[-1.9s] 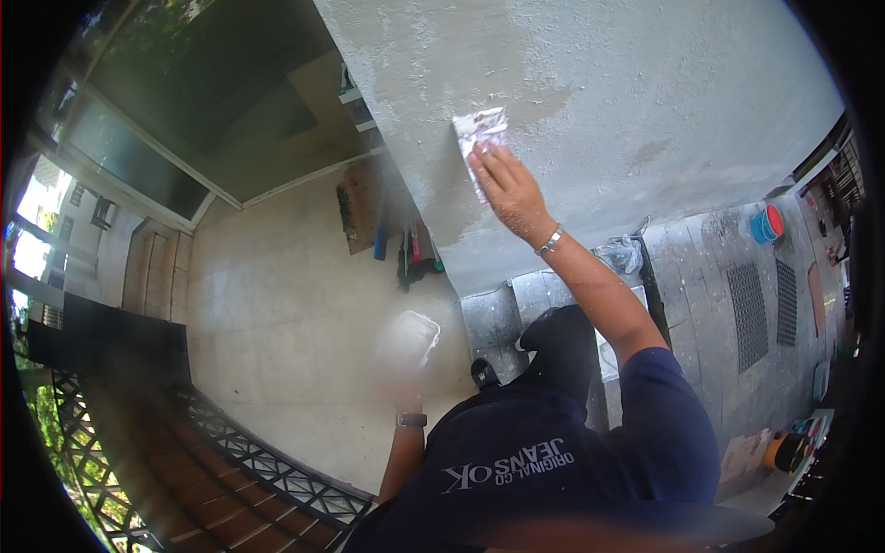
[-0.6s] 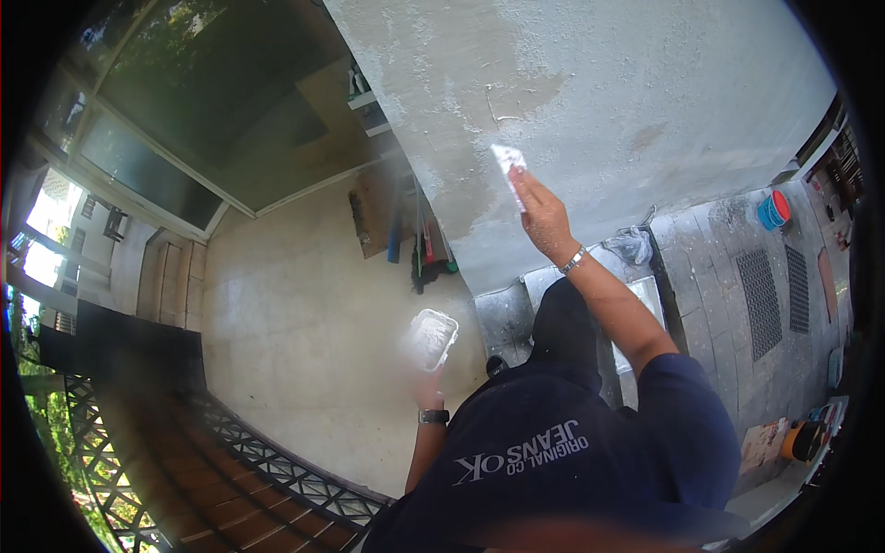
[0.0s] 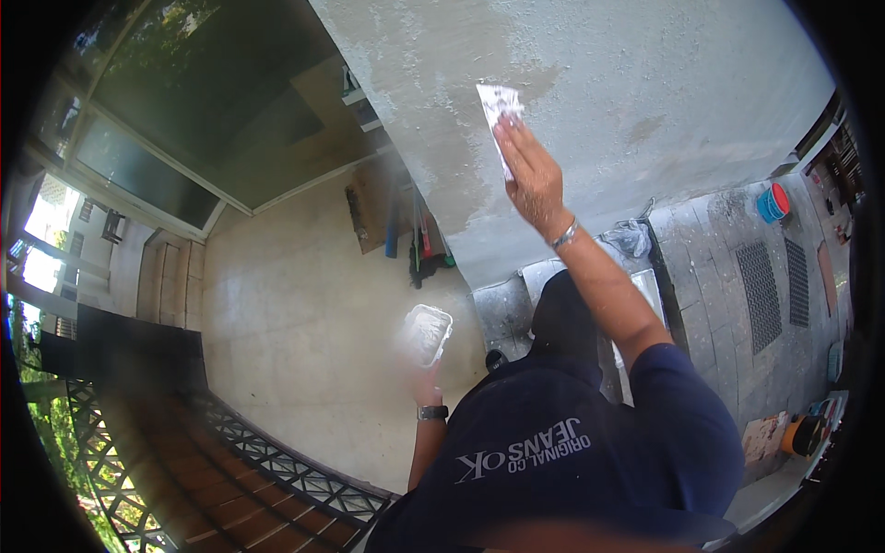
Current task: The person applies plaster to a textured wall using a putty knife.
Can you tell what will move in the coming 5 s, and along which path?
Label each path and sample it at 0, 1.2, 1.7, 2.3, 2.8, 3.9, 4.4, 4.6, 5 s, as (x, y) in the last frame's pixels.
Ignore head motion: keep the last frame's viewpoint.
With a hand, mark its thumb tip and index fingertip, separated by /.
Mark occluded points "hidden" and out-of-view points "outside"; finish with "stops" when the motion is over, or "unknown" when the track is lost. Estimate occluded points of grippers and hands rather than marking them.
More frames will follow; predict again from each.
plaster-covered flat putty knife: (501, 115) (442, 112) (530, 119) (469, 127) (513, 106) (527, 124) (520, 128) (493, 179) (503, 133)
right hand: (506, 161)/(492, 129) (465, 157)/(438, 134) (517, 148)/(528, 121) (486, 166)/(465, 145) (503, 152)/(498, 122) (526, 152)/(533, 125) (520, 164)/(512, 143) (511, 189)/(503, 173) (519, 131)/(534, 131)

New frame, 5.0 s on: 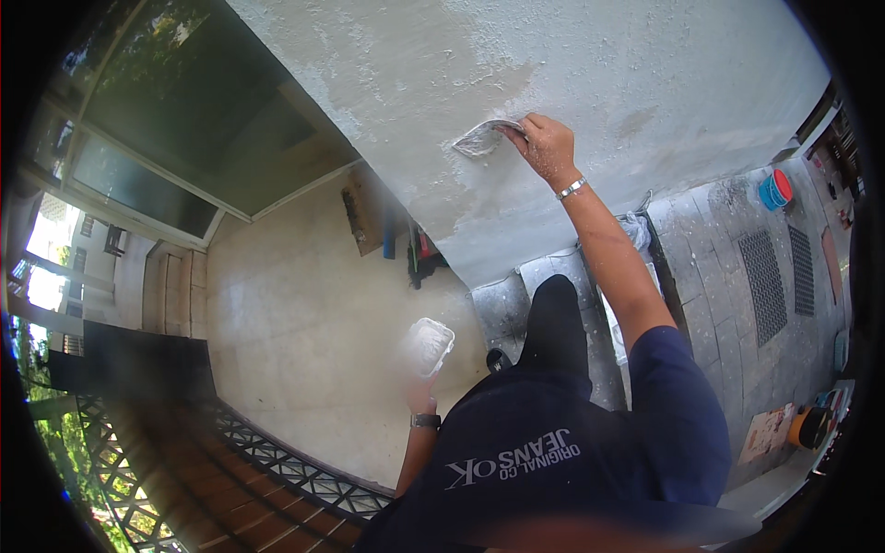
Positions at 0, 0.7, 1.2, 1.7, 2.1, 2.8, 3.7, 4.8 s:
plaster-covered flat putty knife: (487, 134) (578, 116) (536, 122) (547, 168) (534, 151) (494, 151) (557, 133) (479, 215)
white plastic plaster tub: (427, 347) (431, 338) (433, 340) (444, 336) (446, 328) (430, 342) (433, 336) (437, 329)
left hand: (414, 365)/(409, 355) (407, 353)/(409, 344) (409, 352)/(410, 344) (416, 351)/(417, 341) (415, 344)/(424, 329) (406, 361)/(406, 348) (409, 352)/(411, 339) (408, 345)/(414, 332)
right hand: (504, 131)/(520, 131) (581, 138)/(574, 134) (531, 137)/(521, 137) (553, 192)/(547, 189) (540, 181)/(538, 156) (500, 183)/(487, 158) (553, 151)/(555, 130) (494, 236)/(484, 205)

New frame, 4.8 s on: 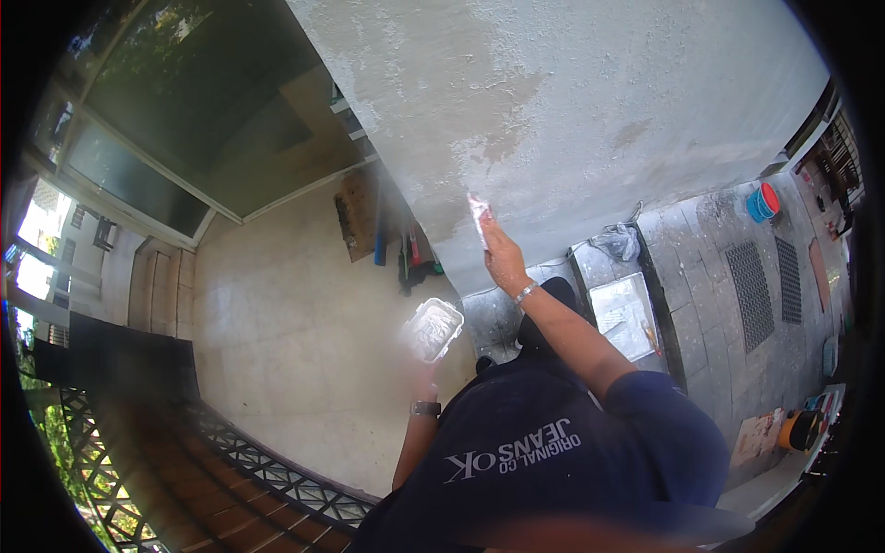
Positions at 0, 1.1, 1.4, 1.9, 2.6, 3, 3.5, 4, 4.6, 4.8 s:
plaster-covered flat putty knife: (480, 216) (425, 203) (501, 111) (429, 197) (452, 240) (451, 152) (458, 261) (436, 65) (447, 253) (420, 182)
white plastic plaster tub: (433, 329) (434, 333) (435, 335) (434, 336) (431, 342) (435, 357) (433, 387) (425, 343) (413, 341) (407, 344)
left hand: (404, 344)/(409, 331) (411, 349)/(415, 338) (410, 350)/(413, 338) (408, 353)/(411, 342) (408, 362)/(410, 349) (414, 373)/(415, 363) (415, 404)/(414, 397) (398, 361)/(405, 347) (390, 365)/(394, 352) (385, 364)/(386, 350)
right hand: (493, 237)/(485, 206) (439, 233)/(417, 210) (497, 160)/(489, 120) (449, 223)/(429, 199) (461, 257)/(447, 239) (462, 185)/(443, 163) (469, 278)/(454, 263) (452, 102)/(422, 77) (454, 264)/(442, 250) (452, 207)/(430, 188)

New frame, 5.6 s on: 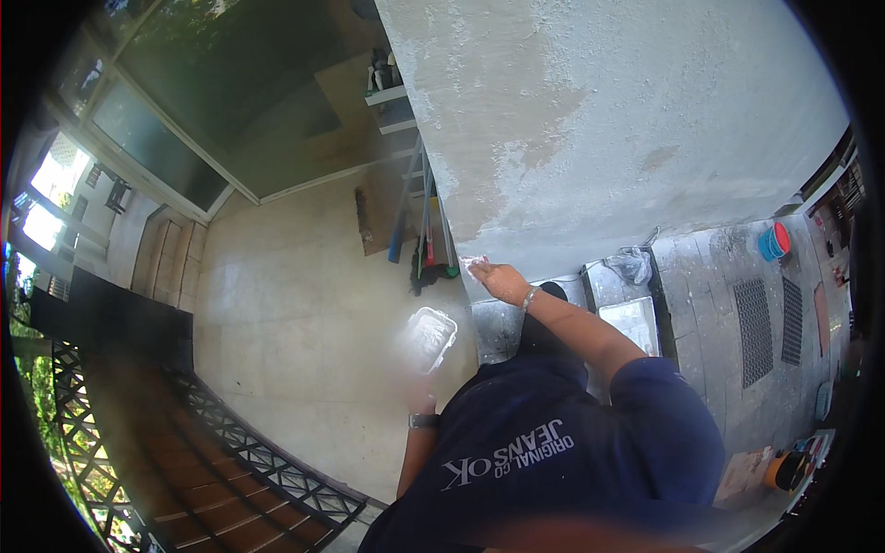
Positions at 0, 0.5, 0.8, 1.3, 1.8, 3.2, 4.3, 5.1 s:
plaster-covered flat putty knife: (476, 264) (517, 135) (479, 252) (560, 167) (482, 286) (476, 342) (494, 338) (483, 314)
white plastic plaster tub: (427, 339) (439, 337) (434, 346) (426, 335) (433, 336) (461, 346) (470, 353) (463, 319)
left hand: (399, 356)/(404, 345) (412, 354)/(414, 342) (407, 362)/(408, 349) (395, 348)/(403, 338) (407, 351)/(408, 338) (424, 325)/(435, 331) (447, 326)/(452, 336) (444, 312)/(442, 304)
right hand: (485, 274)/(473, 261) (519, 168)/(513, 140) (479, 269)/(472, 256) (559, 203)/(559, 174) (486, 291)/(476, 283) (505, 349)/(486, 342) (507, 337)/(501, 332) (493, 315)/(491, 316)

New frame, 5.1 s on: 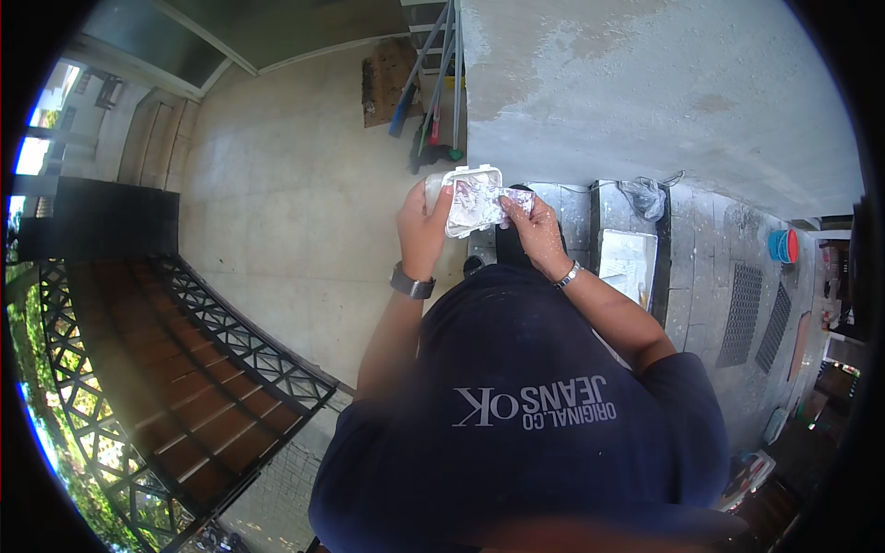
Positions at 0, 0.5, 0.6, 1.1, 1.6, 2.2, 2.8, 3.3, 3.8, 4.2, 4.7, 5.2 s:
plaster-covered flat putty knife: (491, 200) (495, 191) (513, 189) (561, 119) (579, 60) (560, 93) (565, 71) (527, 99) (574, 65) (541, 91) (559, 57) (539, 99)
white plastic plaster tub: (469, 200) (458, 176) (457, 177) (457, 193) (429, 211) (419, 231) (435, 219) (438, 240) (444, 248) (443, 246) (439, 259) (438, 261)
left hand: (448, 189)/(446, 180) (426, 179)/(431, 171) (421, 177)/(428, 170) (418, 190)/(423, 186) (393, 220)/(397, 216) (380, 241)/(383, 234) (399, 224)/(406, 216) (401, 249)/(404, 241) (410, 259)/(411, 249) (406, 258)/(409, 247) (404, 273)/(407, 263) (403, 277)/(407, 265)
right hand: (503, 203)/(500, 204) (521, 193)/(510, 191) (537, 193)/(522, 188) (574, 129)/(565, 121) (593, 65)/(580, 58) (560, 127)/(553, 100) (583, 74)/(578, 67) (531, 134)/(525, 107) (597, 70)/(586, 60) (543, 126)/(539, 101) (576, 67)/(568, 59) (531, 126)/(533, 104)

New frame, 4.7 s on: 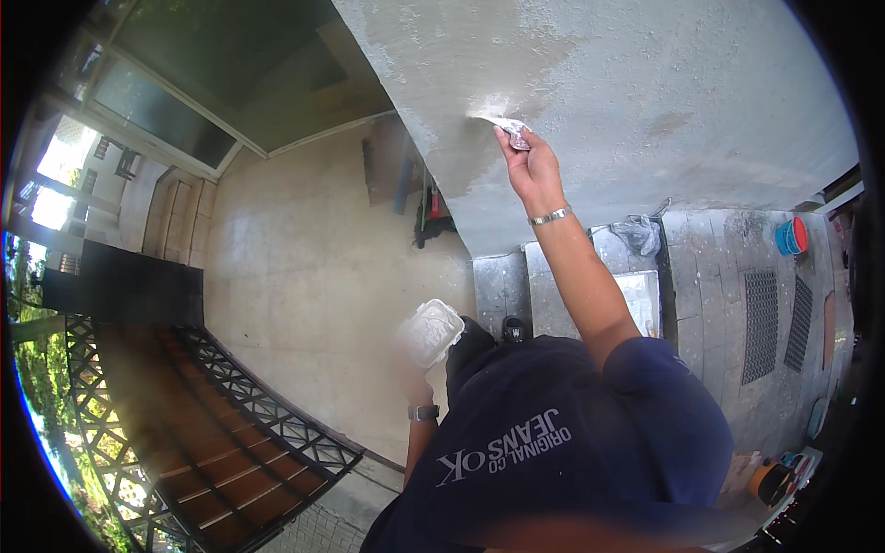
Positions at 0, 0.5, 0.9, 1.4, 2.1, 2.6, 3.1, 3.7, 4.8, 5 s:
plaster-covered flat putty knife: (507, 129) (505, 168) (504, 157) (483, 136) (517, 102) (557, 191) (510, 113) (511, 123) (508, 134) (483, 185)
white plastic plaster tub: (430, 333) (429, 335) (432, 340) (433, 336) (434, 336) (436, 334) (435, 351) (406, 364) (430, 350) (426, 353)
left hand: (398, 348)/(402, 338) (397, 352)/(402, 340) (400, 357)/(405, 346) (402, 354)/(406, 344) (402, 354)/(405, 345) (406, 348)/(411, 338) (406, 362)/(413, 356) (378, 377)/(388, 370) (396, 361)/(405, 354) (395, 366)/(403, 361)
right hand: (524, 134)/(517, 128) (502, 197)/(500, 175) (521, 155)/(513, 150) (489, 173)/(483, 146) (551, 112)/(542, 104) (569, 196)/(563, 184) (512, 148)/(497, 119) (512, 159)/(498, 133) (513, 167)/(506, 140) (494, 207)/(477, 185)

